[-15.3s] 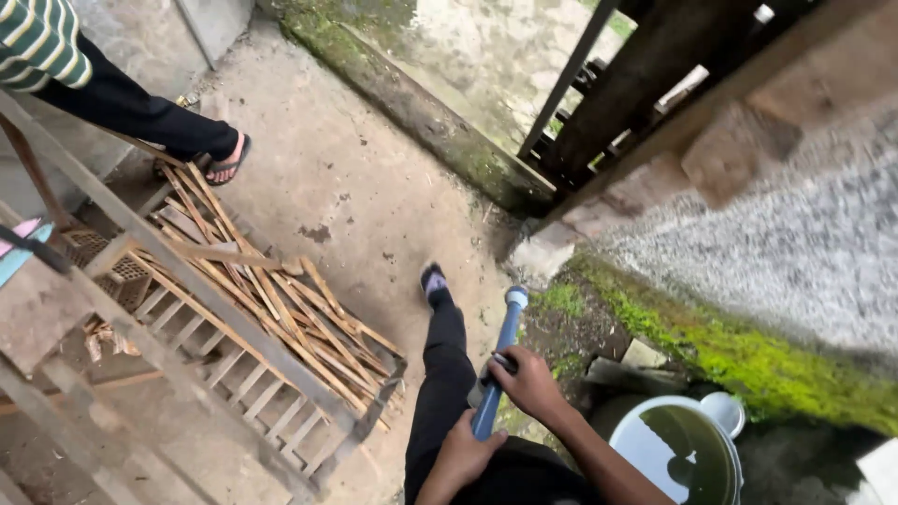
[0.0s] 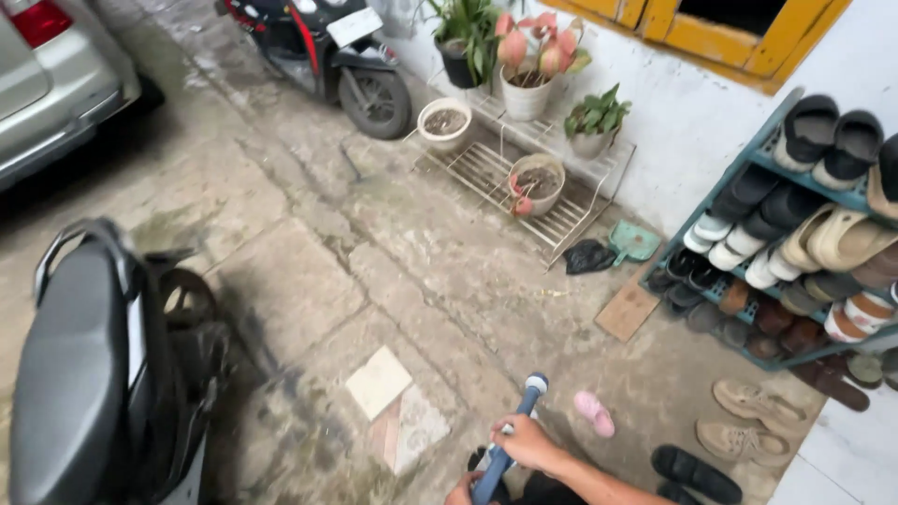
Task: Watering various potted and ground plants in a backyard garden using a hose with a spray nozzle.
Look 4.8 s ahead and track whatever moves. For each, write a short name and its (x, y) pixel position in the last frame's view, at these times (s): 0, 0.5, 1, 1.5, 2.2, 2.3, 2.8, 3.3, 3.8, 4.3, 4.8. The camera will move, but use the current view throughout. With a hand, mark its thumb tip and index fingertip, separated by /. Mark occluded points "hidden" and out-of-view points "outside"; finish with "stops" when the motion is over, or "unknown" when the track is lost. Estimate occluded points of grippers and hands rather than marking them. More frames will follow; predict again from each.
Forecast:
blue spray nozzle with white head: (508, 438) (518, 272) (522, 206) (501, 154) (494, 140) (495, 136) (500, 134) (515, 131) (522, 136) (529, 140) (537, 138)
right hand: (492, 433)/(492, 433) (506, 259)/(511, 272) (511, 195)/(518, 206) (494, 151)/(501, 159) (492, 131)/(492, 144) (492, 128)/(491, 138) (496, 130)/(497, 140) (510, 129)/(511, 139) (513, 135)/(517, 144) (519, 136)/(523, 145) (526, 135)/(529, 145)

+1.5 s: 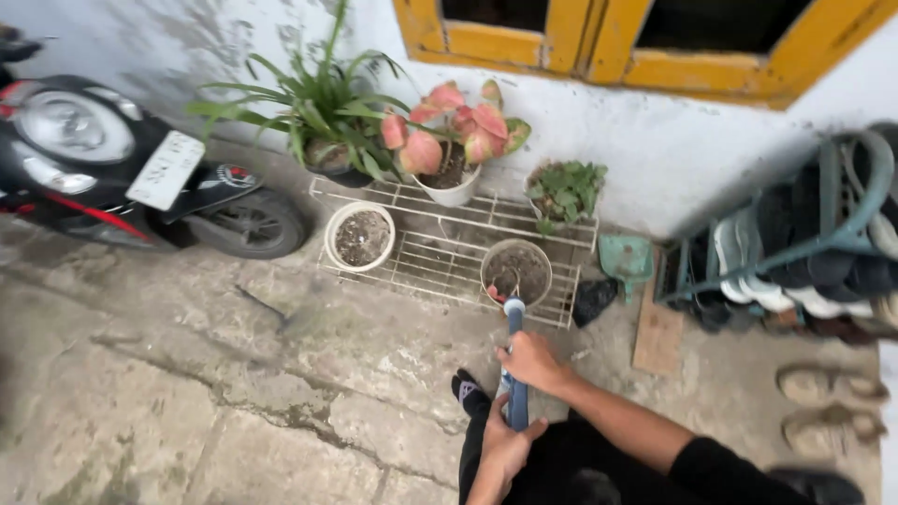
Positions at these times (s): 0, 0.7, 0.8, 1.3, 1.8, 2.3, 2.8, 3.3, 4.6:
blue spray nozzle with white head: (516, 368) (489, 337) (486, 328) (492, 324) (513, 315) (524, 316) (534, 314) (543, 307) (535, 288)
left hand: (545, 415)/(509, 396) (484, 387)/(476, 363) (483, 381)/(474, 360) (487, 374)/(482, 353) (513, 365)/(502, 343) (534, 362)/(517, 346) (549, 358)/(528, 345) (555, 354)/(534, 337) (535, 346)/(520, 323)
right hand: (497, 351)/(515, 366) (476, 318)/(487, 339) (474, 315)/(482, 333) (479, 311)/(488, 328) (498, 304)/(507, 319) (505, 309)/(518, 322) (513, 307)/(526, 320) (521, 300)/(533, 313) (513, 281)/(519, 299)

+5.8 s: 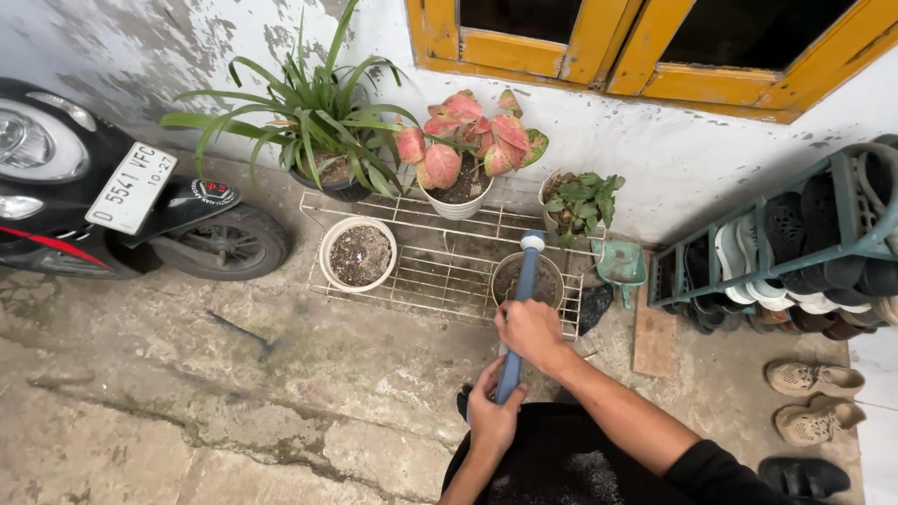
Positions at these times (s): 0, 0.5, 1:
blue spray nozzle with white head: (519, 317) (491, 312) (452, 296)
left hand: (525, 387)/(509, 358) (502, 385)/(484, 358) (465, 361)/(447, 342)
right hand: (498, 312)/(501, 319) (469, 314)/(482, 327) (432, 303)/(447, 312)

